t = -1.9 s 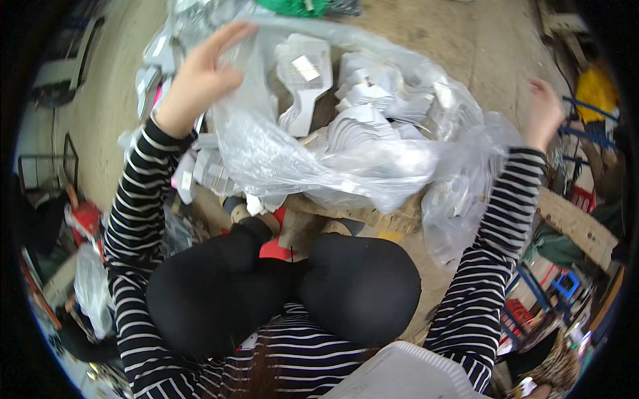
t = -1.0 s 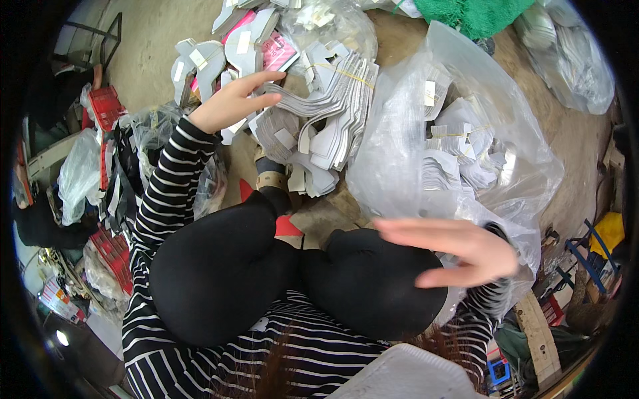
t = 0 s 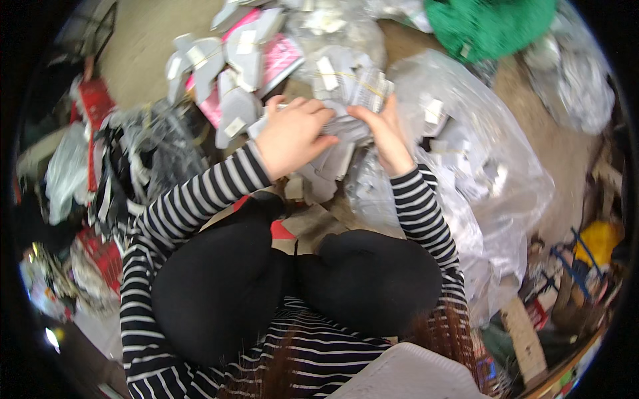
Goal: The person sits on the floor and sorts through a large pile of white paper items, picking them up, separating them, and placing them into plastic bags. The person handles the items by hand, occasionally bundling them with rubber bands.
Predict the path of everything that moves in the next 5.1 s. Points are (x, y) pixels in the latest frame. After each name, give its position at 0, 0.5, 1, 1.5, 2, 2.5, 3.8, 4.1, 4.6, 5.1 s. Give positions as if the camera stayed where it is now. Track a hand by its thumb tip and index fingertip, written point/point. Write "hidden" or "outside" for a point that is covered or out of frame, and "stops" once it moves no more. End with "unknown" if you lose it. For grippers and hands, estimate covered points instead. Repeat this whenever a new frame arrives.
large clear plastic bag: (469, 160) (469, 160) (469, 160) (469, 160) (455, 175) (423, 185) (450, 184) (435, 174) stops
thick banded bundle of white cutouts: (344, 100) (353, 121) (368, 120) (360, 126) (539, 244) (494, 214) (476, 249) (446, 199) (425, 169) (419, 170)
banded bundle of white cutouts: (319, 175) (319, 175) (319, 175) (319, 175) (319, 175) (319, 175) (319, 175) (319, 175) (319, 175) (300, 151)
left hand: (332, 138)/(332, 115) (316, 87)/(309, 74) (284, 104)/(282, 79) (266, 112)/(273, 84) (395, 192)/(417, 173) (351, 246)/(370, 247) (380, 210)/(392, 200) (376, 146)/(399, 120) (405, 124)/(435, 68) (298, 150)/(295, 101)
right hand: (351, 109)/(371, 83) (378, 146)/(373, 96) (396, 143)/(389, 103) (413, 199)/(417, 107) (530, 269)/(544, 242) (493, 243)/(500, 208) (483, 273)/(483, 246) (464, 228)/(473, 198) (423, 166)/(450, 122) (450, 175)/(478, 146)

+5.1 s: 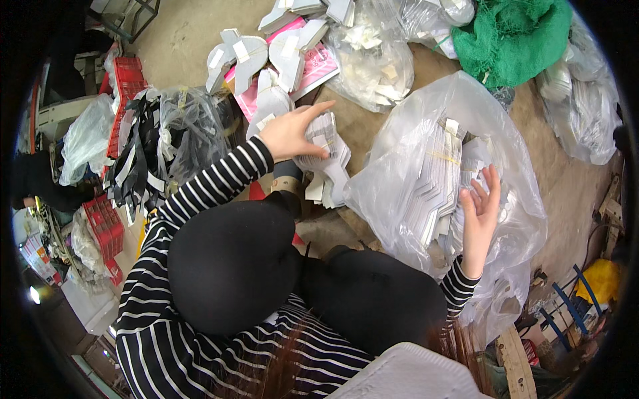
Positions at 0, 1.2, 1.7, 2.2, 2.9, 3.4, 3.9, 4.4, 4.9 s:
large clear plastic bag: (449, 180) (449, 180) (449, 180) (476, 197) (473, 193) (459, 184) (480, 188) stops
banded bundle of white cutouts: (324, 155) (285, 138) (532, 203) (488, 218) (507, 178) (509, 164) stops
left hand: (323, 153)/(326, 108) (246, 125)/(277, 124) (473, 167)/(485, 126) (559, 135)/(558, 143) (538, 109)/(547, 120) (512, 109)/(527, 109) (497, 123)/(527, 112) (296, 69)/(311, 47) (445, 108)/(466, 96)
right hand: (461, 190)/(489, 166) (302, 187)/(324, 145) (521, 256)/(532, 194) (497, 245)/(497, 212) (527, 164)/(522, 156) (483, 216)/(500, 200) (438, 262)/(457, 233) (499, 263)/(517, 230) (415, 319)/(436, 309)

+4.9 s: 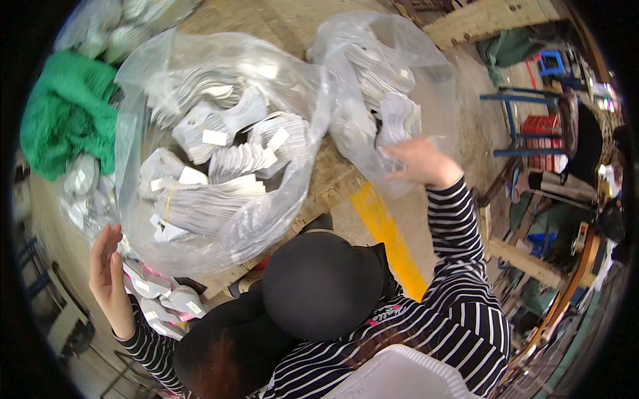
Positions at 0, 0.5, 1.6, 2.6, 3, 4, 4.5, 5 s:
smaller clear plastic bag: (379, 95) (379, 95) (369, 97) (376, 102) (360, 93) (368, 90) (375, 94) (361, 100)
banded stack of gray-white cutouts: (399, 120) (418, 158) (391, 183) stops
curved stack of gray-white cutouts: (379, 75) (379, 75) (379, 75) (379, 75) (364, 85) (370, 88) (379, 91) (379, 91)
left hand: (116, 253)/(108, 226) (358, 204)/(379, 187) (318, 125)/(334, 113) (312, 117)/(314, 116) (310, 118)/(312, 114) (320, 123)/(319, 120) (321, 88)/(331, 66) (351, 55)/(358, 29)
right hand: (390, 178)/(383, 146) (390, 173)/(393, 150) (342, 159)/(353, 136) (427, 55)/(410, 48) (359, 49)/(358, 42) (385, 128)/(376, 123) (407, 121)/(406, 109) (382, 81)/(373, 77)

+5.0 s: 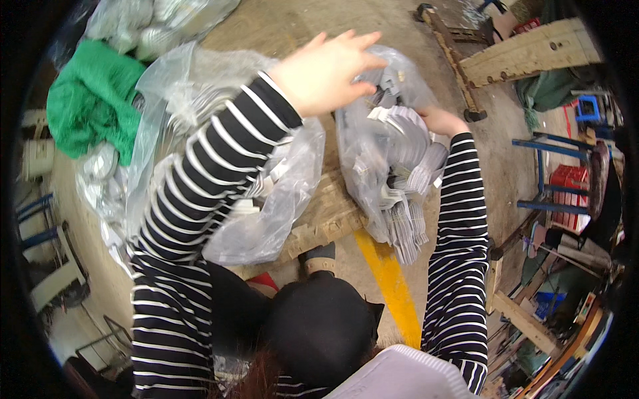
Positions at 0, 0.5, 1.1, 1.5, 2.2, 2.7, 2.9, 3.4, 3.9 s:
thick banded bundle of white cutouts: (171, 220) (171, 220) (171, 220) (203, 234) (207, 244) (205, 245) (203, 243) (195, 242) (195, 243)
smaller clear plastic bag: (384, 135) (401, 112) (282, 146) stops
left hand: (365, 92)/(378, 62) (145, 303)/(130, 258) (208, 346)/(207, 313) (202, 249)/(190, 221) (195, 271)/(189, 249) (187, 270)/(190, 254) (183, 266)/(189, 252) (160, 255)/(167, 240) (165, 254)/(168, 237)
right hand: (410, 118)/(401, 111) (402, 76)/(401, 76) (255, 156)/(243, 139) (310, 192)/(287, 158) (293, 177)/(285, 146) (271, 177)/(248, 145) (250, 216)/(227, 201) (168, 206)/(164, 192) (215, 165)/(212, 147)

